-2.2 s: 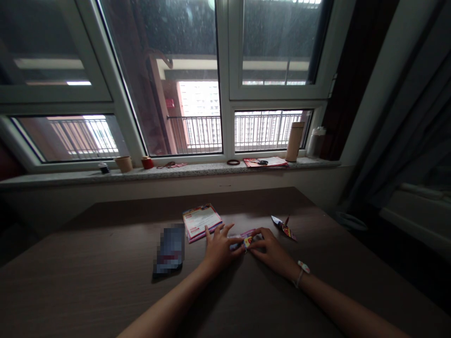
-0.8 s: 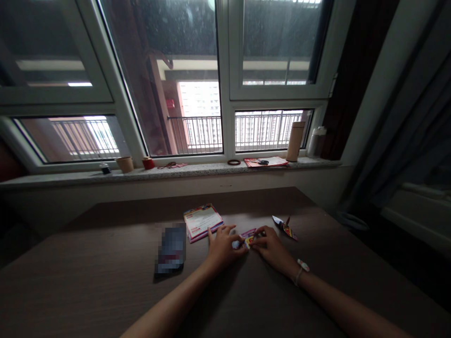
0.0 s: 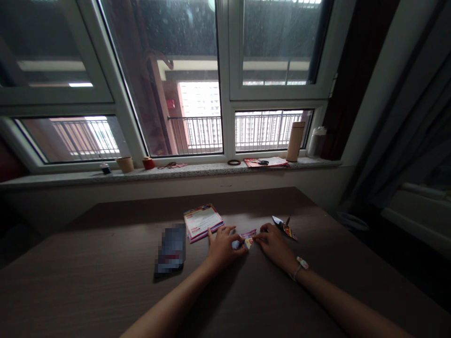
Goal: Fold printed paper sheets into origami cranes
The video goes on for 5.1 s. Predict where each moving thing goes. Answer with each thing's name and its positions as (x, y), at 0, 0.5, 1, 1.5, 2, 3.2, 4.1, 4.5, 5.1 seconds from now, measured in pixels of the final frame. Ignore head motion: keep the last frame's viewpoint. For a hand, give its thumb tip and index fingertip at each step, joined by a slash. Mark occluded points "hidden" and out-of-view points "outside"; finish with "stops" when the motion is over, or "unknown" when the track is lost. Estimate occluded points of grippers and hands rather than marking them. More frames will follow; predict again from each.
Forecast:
right hand: (258, 238)/(253, 237) (259, 235)/(253, 234) (261, 235)/(256, 228) (260, 236)/(255, 233) (260, 234)/(256, 235) (255, 236)/(258, 236) (250, 251)/(256, 235) (251, 255)/(256, 235) (254, 245)/(257, 234)

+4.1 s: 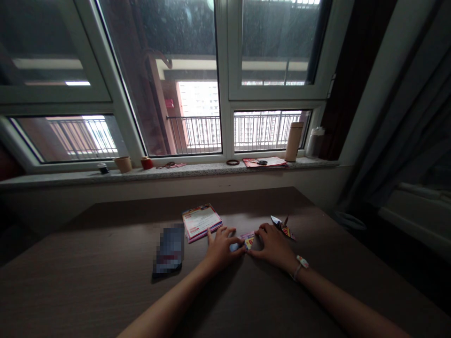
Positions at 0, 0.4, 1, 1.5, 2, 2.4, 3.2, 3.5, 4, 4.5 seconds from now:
right hand: (249, 250)/(255, 234) (249, 255)/(255, 235) (253, 245)/(256, 233) (256, 235)/(258, 234) (254, 243)/(251, 243) (257, 236)/(255, 237) (259, 232)/(256, 234) (258, 232)/(257, 233) (258, 233)/(259, 236) (254, 242)/(257, 235)

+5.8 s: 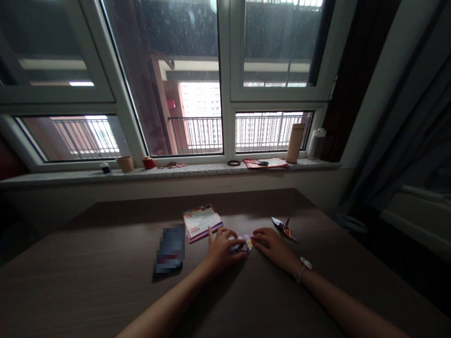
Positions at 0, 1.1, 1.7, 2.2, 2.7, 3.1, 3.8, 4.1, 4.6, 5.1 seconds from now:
left hand: (246, 256)/(246, 244) (236, 246)/(241, 237) (241, 248)/(244, 242) (244, 251)/(247, 244) (242, 250)/(246, 244) (241, 249)/(245, 241) (241, 248)/(244, 242) (242, 253)/(245, 244) (244, 254)/(248, 244) (245, 256)/(248, 246)
right hand: (256, 243)/(251, 239) (261, 238)/(255, 235) (258, 241)/(252, 240) (256, 242)/(250, 237) (255, 244)/(249, 238) (251, 253)/(251, 245) (257, 245)/(252, 244) (257, 238)/(258, 230) (257, 239)/(252, 233) (254, 241)/(248, 235)

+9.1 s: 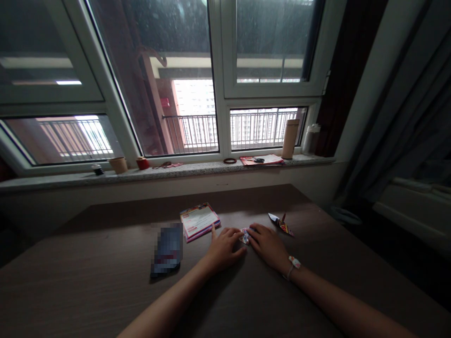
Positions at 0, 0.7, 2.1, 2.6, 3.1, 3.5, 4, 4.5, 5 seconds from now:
right hand: (249, 237)/(244, 230) (250, 238)/(245, 231) (250, 237)/(246, 232) (249, 240)/(246, 233) (250, 242)/(248, 230) (250, 242)/(250, 235) (252, 237)/(249, 234) (254, 237)/(249, 234) (251, 241)/(246, 241)

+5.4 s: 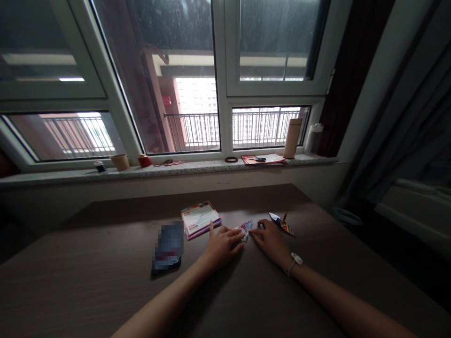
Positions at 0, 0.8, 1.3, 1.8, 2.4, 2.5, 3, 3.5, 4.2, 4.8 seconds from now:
right hand: (254, 234)/(249, 231) (254, 233)/(250, 231) (254, 235)/(250, 233) (256, 231)/(252, 229) (257, 230)/(254, 226) (257, 229)/(253, 225) (255, 228)/(255, 230) (253, 231)/(255, 232) (247, 243)/(254, 231) (247, 243)/(255, 232)

